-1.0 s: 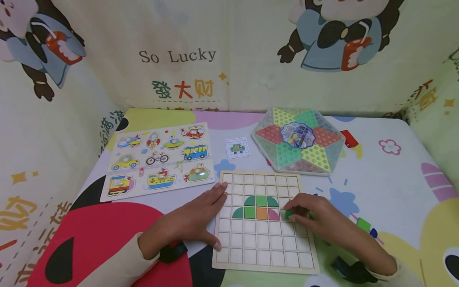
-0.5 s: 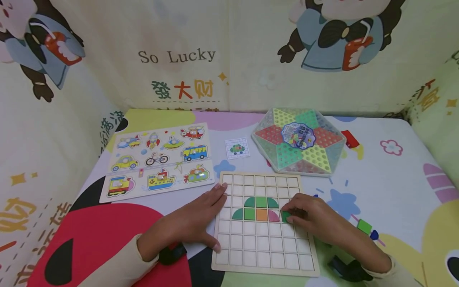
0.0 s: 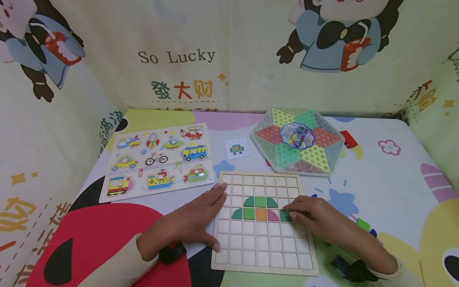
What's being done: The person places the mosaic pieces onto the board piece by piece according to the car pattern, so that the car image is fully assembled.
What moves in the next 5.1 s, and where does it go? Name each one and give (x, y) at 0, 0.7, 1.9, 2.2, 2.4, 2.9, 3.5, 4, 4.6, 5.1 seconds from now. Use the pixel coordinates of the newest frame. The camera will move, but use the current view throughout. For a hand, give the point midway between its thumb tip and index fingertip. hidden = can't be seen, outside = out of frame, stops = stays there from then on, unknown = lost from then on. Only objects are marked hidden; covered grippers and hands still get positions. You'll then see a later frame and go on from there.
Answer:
dark green quarter-circle tile: hidden hidden (343, 233) (343, 231) (343, 231) (342, 230) (335, 222) (323, 212) (291, 212) (260, 215)
right hand: (288, 214) (330, 221) (344, 241) (344, 239) (344, 239) (343, 236) (336, 227) (320, 218) (289, 219) (258, 219)

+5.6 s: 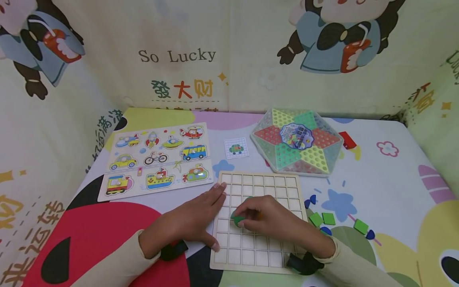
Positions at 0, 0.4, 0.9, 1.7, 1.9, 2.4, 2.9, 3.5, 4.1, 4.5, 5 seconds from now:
right hand: (236, 223) (231, 226) (233, 228) (232, 230) (230, 230) (234, 230) (227, 232) (232, 229) (262, 218) (278, 218) (301, 216)

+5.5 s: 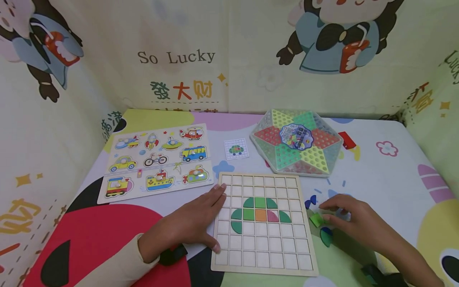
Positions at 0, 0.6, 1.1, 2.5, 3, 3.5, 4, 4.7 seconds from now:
light green square tile: (328, 218) (329, 219) (331, 221) (304, 212) (280, 220) (262, 217) (249, 224) (247, 228)
right hand: (324, 217) (330, 222) (331, 227) (304, 216) (281, 222) (261, 219) (247, 226) (244, 229)

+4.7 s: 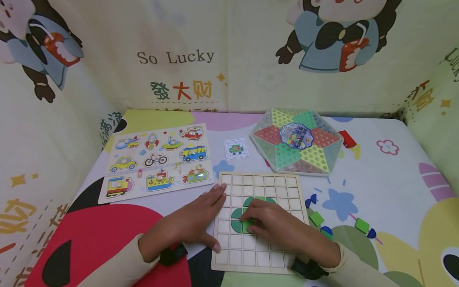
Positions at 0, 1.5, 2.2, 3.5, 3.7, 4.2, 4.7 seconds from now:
right hand: (244, 228) (253, 224) (281, 218) (319, 215) (317, 216) (315, 223) (316, 226)

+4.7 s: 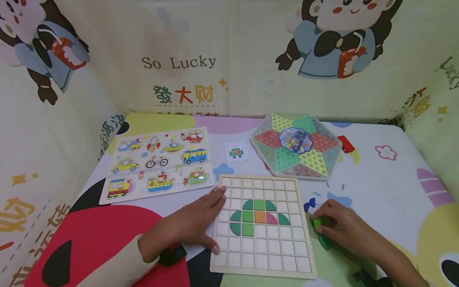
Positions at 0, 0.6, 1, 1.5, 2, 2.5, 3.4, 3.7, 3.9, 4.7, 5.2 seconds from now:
light green square tile: (318, 223) (313, 224) (308, 219) (293, 218) (274, 220) (263, 221) (260, 231) stops
right hand: (314, 229) (312, 226) (309, 221) (292, 221) (270, 223) (263, 223) (261, 230) (262, 232) (265, 229) (301, 227) (338, 223)

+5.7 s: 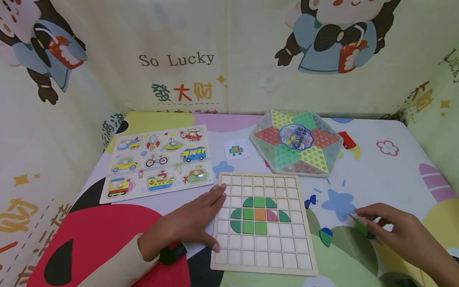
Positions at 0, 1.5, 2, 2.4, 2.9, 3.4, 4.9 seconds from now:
light green square tile: (361, 227) (350, 226) (349, 225) (349, 225) (347, 223) (332, 219) (278, 221)
right hand: (361, 221) (354, 233) (352, 231) (351, 231) (349, 228) (332, 221) (275, 226)

